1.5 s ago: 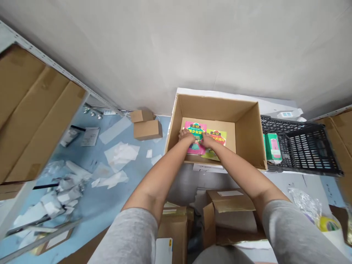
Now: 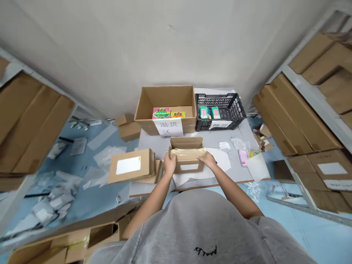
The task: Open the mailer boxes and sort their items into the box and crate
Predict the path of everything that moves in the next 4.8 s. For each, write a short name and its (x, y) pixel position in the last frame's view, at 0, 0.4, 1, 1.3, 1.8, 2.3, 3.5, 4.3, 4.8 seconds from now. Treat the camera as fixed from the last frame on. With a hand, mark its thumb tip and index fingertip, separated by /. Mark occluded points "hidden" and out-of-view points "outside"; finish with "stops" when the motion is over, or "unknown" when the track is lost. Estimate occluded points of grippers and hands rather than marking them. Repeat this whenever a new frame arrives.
empty cardboard mailer box: (187, 155) (260, 130) hidden hidden hidden hidden hidden hidden hidden
small mailer box with yellow tape: (130, 166) (130, 166) (130, 167) (137, 166) (169, 142) (188, 155) (188, 153) stops
red and black utility knife: hidden (211, 158) (211, 158) (211, 158) (211, 158) (211, 158) hidden (182, 153) (188, 152)
right hand: (196, 157)/(199, 153) (251, 149)/(268, 149) (180, 151)/(178, 146) (146, 163)/(150, 152) (181, 145)/(186, 139) (197, 150)/(199, 151) unknown

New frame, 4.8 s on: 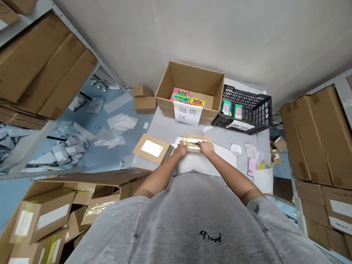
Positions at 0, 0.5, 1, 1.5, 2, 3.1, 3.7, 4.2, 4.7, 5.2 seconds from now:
red and black utility knife: (199, 144) (214, 148) (220, 152) (216, 147) (214, 148) (211, 152) stops
left hand: (186, 144)/(183, 144) (186, 144)/(183, 144) (196, 144)/(197, 133) (203, 145)/(202, 136) (203, 146)/(203, 135) (204, 145)/(210, 137) stops
right hand: (198, 145)/(198, 145) (213, 149)/(213, 148) (215, 148)/(218, 149) (208, 149)/(214, 147) (205, 148)/(213, 148) (210, 148)/(209, 150) stops

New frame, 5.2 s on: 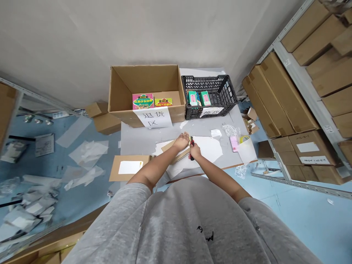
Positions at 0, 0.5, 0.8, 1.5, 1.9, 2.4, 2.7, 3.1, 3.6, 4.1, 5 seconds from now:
small mailer box with yellow tape: (177, 149) (178, 149) (178, 149) (179, 147) (176, 144) (176, 144) (176, 145) (176, 146) (177, 144) (174, 145) (173, 156)
red and black utility knife: (192, 147) (191, 148) (193, 149) (193, 135) (194, 136) (198, 150) (196, 153) (197, 154) (201, 149) (183, 135) (176, 139)
right hand: (191, 144)/(190, 145) (190, 144)/(189, 145) (191, 144)/(190, 145) (188, 140)/(192, 138) (188, 140)/(193, 139) (197, 146)/(196, 144) (195, 150)/(195, 145) (194, 151)/(194, 147) (198, 148)/(198, 145) (185, 139)/(183, 135) (174, 139)/(173, 140)

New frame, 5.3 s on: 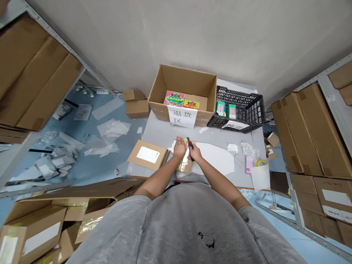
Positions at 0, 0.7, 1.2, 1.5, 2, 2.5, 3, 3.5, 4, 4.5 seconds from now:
small mailer box with yellow tape: (185, 158) (186, 157) (184, 158) (185, 152) (185, 151) (185, 151) (185, 150) (186, 151) (188, 151) (190, 148)
red and black utility knife: (190, 147) (191, 146) (192, 147) (206, 142) (203, 142) (206, 155) (204, 153) (206, 157) (213, 153) (212, 156)
left hand: (186, 144)/(182, 137) (187, 144)/(184, 136) (188, 143)/(185, 136) (196, 147)/(197, 138) (200, 156)/(197, 146) (201, 158)/(197, 148) (202, 157)/(199, 149) (201, 156)/(198, 147) (185, 160)/(176, 148) (181, 150)/(175, 142)
right hand: (189, 145)/(189, 146) (189, 145)/(189, 145) (192, 144)/(191, 145) (200, 144)/(204, 144) (197, 145)/(202, 144) (205, 153)/(205, 147) (204, 153)/(204, 148) (205, 155)/(204, 150) (210, 157)/(213, 150) (203, 158)/(200, 146)

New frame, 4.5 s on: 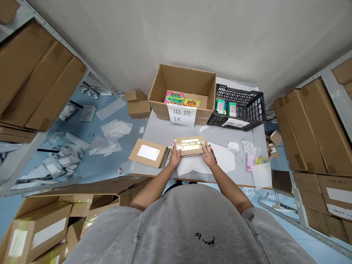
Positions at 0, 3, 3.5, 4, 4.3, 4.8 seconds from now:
small mailer box with yellow tape: (190, 146) (192, 153) (200, 150) (201, 149) (203, 149) (197, 150)
right hand: (203, 155)/(200, 143) (202, 153)/(202, 154) unknown

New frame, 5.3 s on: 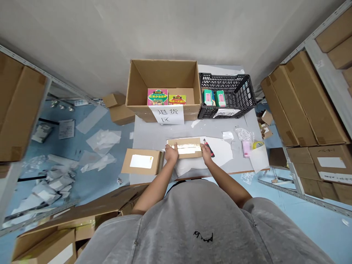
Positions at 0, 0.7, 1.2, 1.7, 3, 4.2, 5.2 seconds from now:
small mailer box with yellow tape: (187, 147) (194, 149) (189, 147) (184, 150) hidden (188, 144) (186, 145)
red and black utility knife: (210, 149) (210, 149) (210, 149) (207, 144) (207, 139) (182, 149) (205, 145)
left hand: (176, 142)/(170, 146) (181, 140)/(187, 142) unknown
right hand: (199, 144)/(198, 143) (201, 146)/(205, 140) (198, 143)/(199, 137) (202, 145)/(200, 143) (207, 142)/(203, 139) (181, 148)/(179, 147) (201, 146)/(198, 145)

